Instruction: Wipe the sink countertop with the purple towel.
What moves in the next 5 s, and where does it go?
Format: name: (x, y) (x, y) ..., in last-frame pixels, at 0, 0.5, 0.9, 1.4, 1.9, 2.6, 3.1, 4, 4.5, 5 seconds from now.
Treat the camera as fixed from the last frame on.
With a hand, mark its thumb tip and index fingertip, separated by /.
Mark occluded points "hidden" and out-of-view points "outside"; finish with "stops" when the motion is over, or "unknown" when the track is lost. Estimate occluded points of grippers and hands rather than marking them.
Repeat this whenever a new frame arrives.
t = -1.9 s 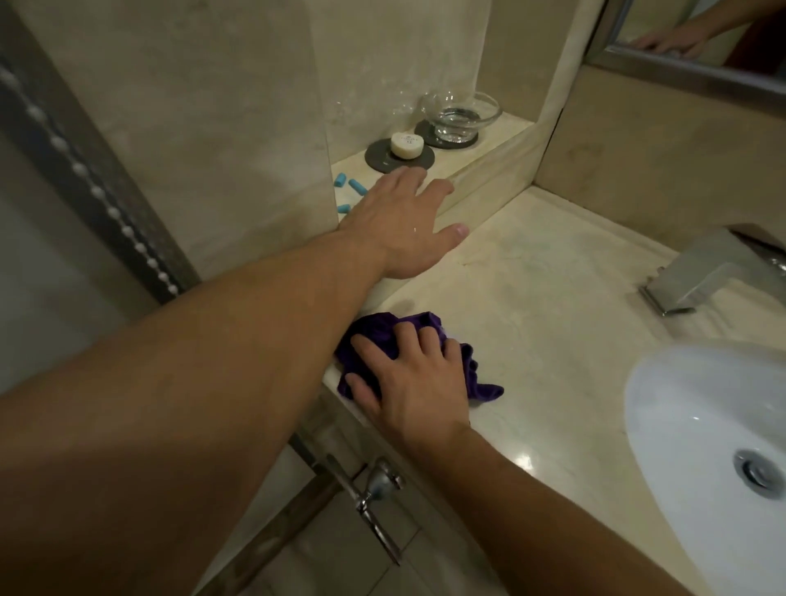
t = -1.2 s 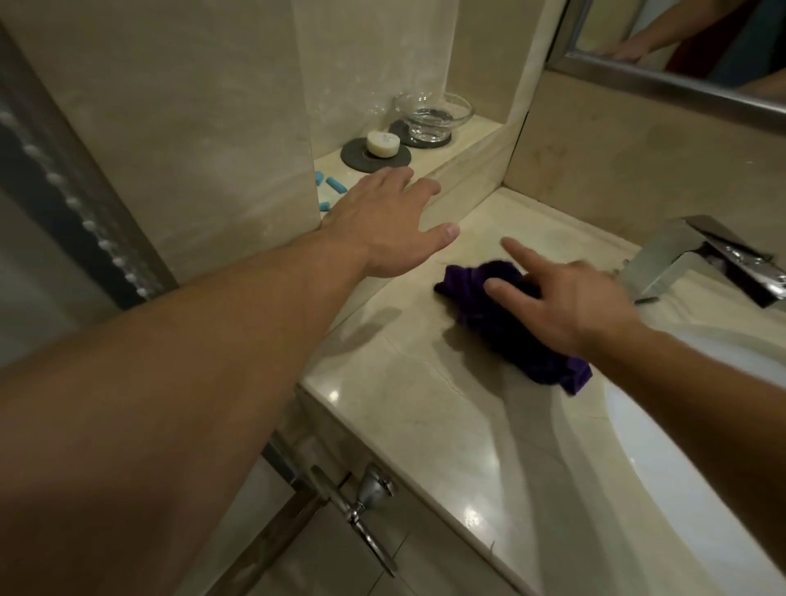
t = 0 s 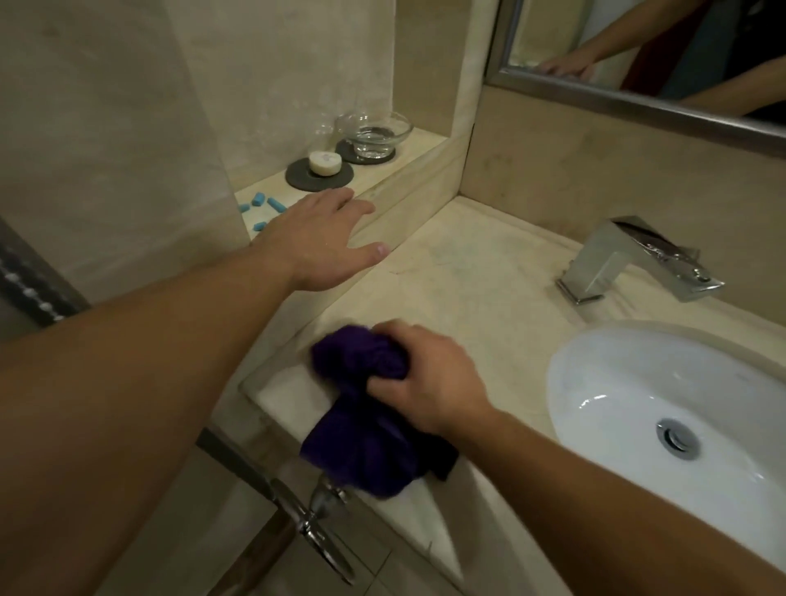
purple towel: (372, 412) (503, 317) (475, 366) (440, 480) outside outside outside outside outside outside
left hand: (385, 242)/(371, 199) (389, 243)/(375, 195) (389, 248)/(376, 198) (398, 267)/(379, 217) (604, 501)/(593, 475) outside outside outside outside (751, 343)/(760, 312)
right hand: (365, 380)/(368, 330) (472, 314)/(510, 268) (448, 379)/(469, 317) (427, 503)/(429, 436) outside/(570, 569) outside outside outside outside (779, 331)/(780, 316)

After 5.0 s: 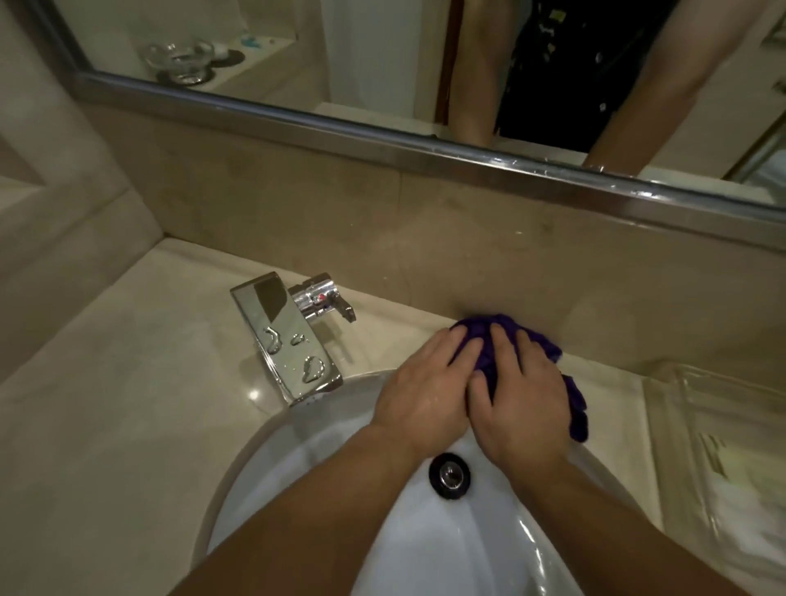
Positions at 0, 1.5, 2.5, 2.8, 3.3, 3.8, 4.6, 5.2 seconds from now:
purple towel: (510, 362) (587, 409) (391, 358) (368, 378) (309, 413) (198, 498) (314, 414) (514, 407)
left hand: (467, 379)/(477, 337) (569, 411)/(594, 363) (348, 381)/(343, 329) (325, 404)/(329, 364) (275, 448)/(288, 406) (157, 543)/(164, 528) (295, 432)/(304, 400) (481, 424)/(500, 403)
right hand: (482, 366)/(499, 334) (569, 430)/(623, 363) (364, 387)/(353, 315) (350, 405)/(335, 340) (314, 445)/(298, 371) (195, 540)/(180, 480) (312, 437)/(301, 378) (507, 428)/(522, 380)

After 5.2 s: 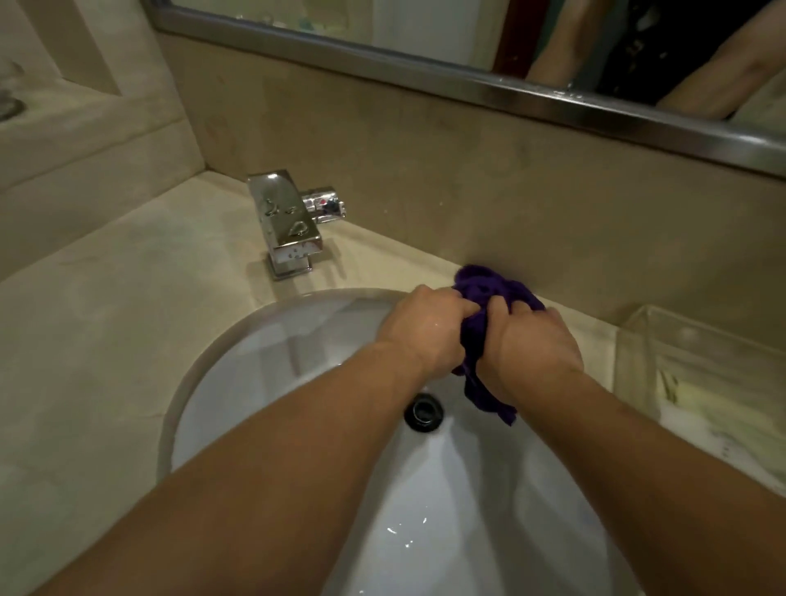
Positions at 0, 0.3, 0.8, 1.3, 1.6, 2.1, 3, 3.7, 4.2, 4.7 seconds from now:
purple towel: (485, 329) (551, 380) (505, 330) (454, 293) (425, 303) (377, 275) (330, 218) (310, 221) (410, 264) (494, 303)
left hand: (451, 338)/(472, 326) (521, 382)/(539, 361) (469, 337)/(486, 304) (434, 300)/(444, 250) (336, 148)/(336, 144) (270, 198)/(289, 196) (281, 210)/(278, 207) (275, 213)/(289, 209) (331, 225)/(349, 232) (425, 217)/(429, 225)
right hand: (475, 346)/(498, 310) (535, 393)/(566, 353) (480, 344)/(494, 288) (444, 307)/(434, 253) (443, 300)/(428, 274) (379, 263)/(363, 242) (330, 248)/(354, 205) (343, 230)/(329, 196) (462, 282)/(438, 245) (574, 319)/(549, 294)

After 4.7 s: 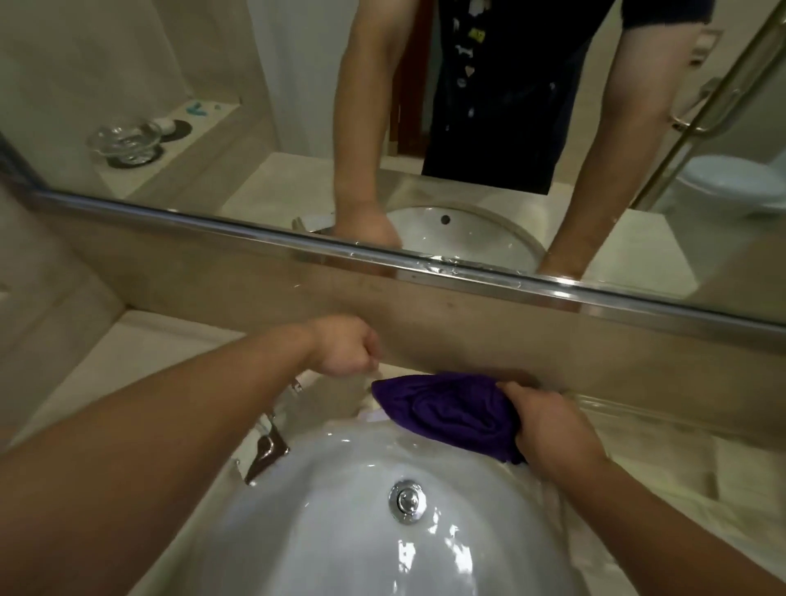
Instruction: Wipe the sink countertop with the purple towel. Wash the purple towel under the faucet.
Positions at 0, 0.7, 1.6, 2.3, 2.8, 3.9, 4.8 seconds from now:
purple towel: (451, 412) (379, 561) (317, 554) (324, 556) (321, 541) (338, 521) (326, 538)
chrome faucet handle: (295, 386) (295, 386) (292, 377) (298, 367) stops
left hand: (375, 364)/(379, 360) (357, 577)/(352, 500) (279, 578)/(252, 514) (285, 575)/(260, 508) (262, 510)/(264, 522) (318, 496)/(313, 509) (274, 530)/(282, 499)
right hand: (519, 422)/(494, 394) (422, 550)/(393, 536) (278, 386)/(302, 408) (321, 508)/(332, 493) (342, 469)/(326, 466) (316, 511)/(320, 501) (318, 496)/(323, 459)

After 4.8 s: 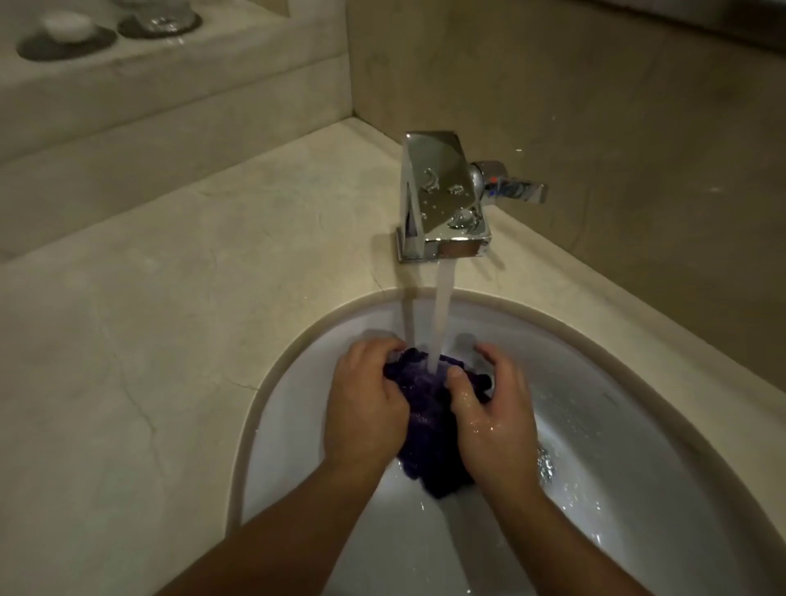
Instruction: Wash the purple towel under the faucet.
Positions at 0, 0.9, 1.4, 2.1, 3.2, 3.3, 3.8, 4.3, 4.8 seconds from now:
purple towel: (432, 418) (441, 448) (435, 427) (443, 445) (438, 440) (439, 440) (429, 400) (434, 431) (431, 381)
left hand: (385, 372)/(407, 348) (425, 349)/(424, 371) (430, 361)/(420, 357) (439, 340)/(436, 369) (448, 352)/(428, 386) (454, 350)/(430, 383) (410, 337)/(418, 340) (413, 357)/(416, 379) (388, 334)/(408, 336)
right hand: (448, 367)/(469, 337) (442, 352)/(431, 359) (450, 364)/(453, 349) (461, 339)/(441, 367) (446, 364)/(441, 394) (448, 360)/(444, 397) (445, 348)/(437, 338) (409, 406)/(422, 398) (463, 324)/(437, 348)

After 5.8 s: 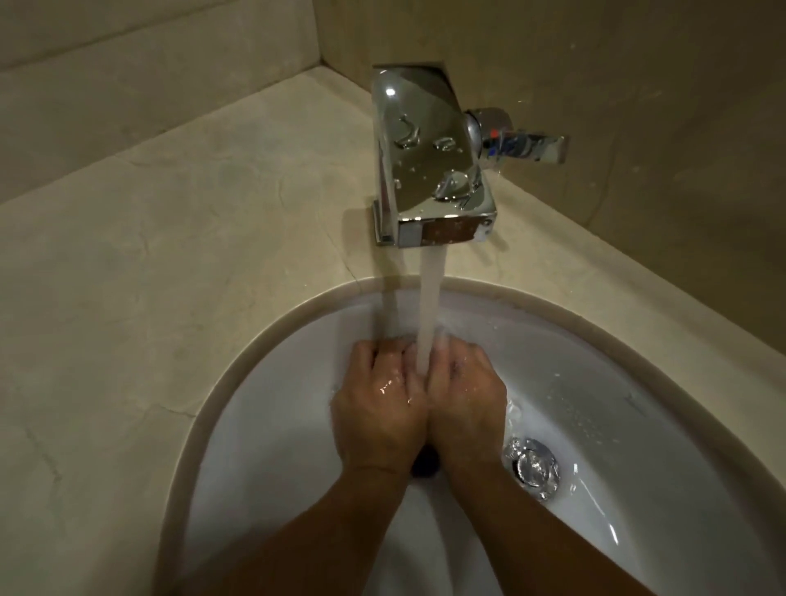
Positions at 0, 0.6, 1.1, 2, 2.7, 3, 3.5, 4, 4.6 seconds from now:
purple towel: (426, 452) (418, 397) (417, 478) (422, 473) (434, 461) (435, 455) (429, 396) (434, 463) (432, 450)
left hand: (412, 348)/(408, 355) (407, 337)/(397, 336) (410, 368)/(413, 381) (414, 359)/(407, 392) (446, 336)/(422, 368) (447, 336)/(428, 358) (420, 390)/(415, 381) (431, 361)/(411, 371) (416, 346)/(414, 360)
right hand: (436, 344)/(426, 342) (446, 322)/(437, 354) (434, 377)/(420, 380) (453, 367)/(439, 379) (451, 355)/(440, 372) (450, 334)/(428, 358) (451, 392)/(437, 363) (448, 362)/(438, 376) (449, 344)/(442, 371)

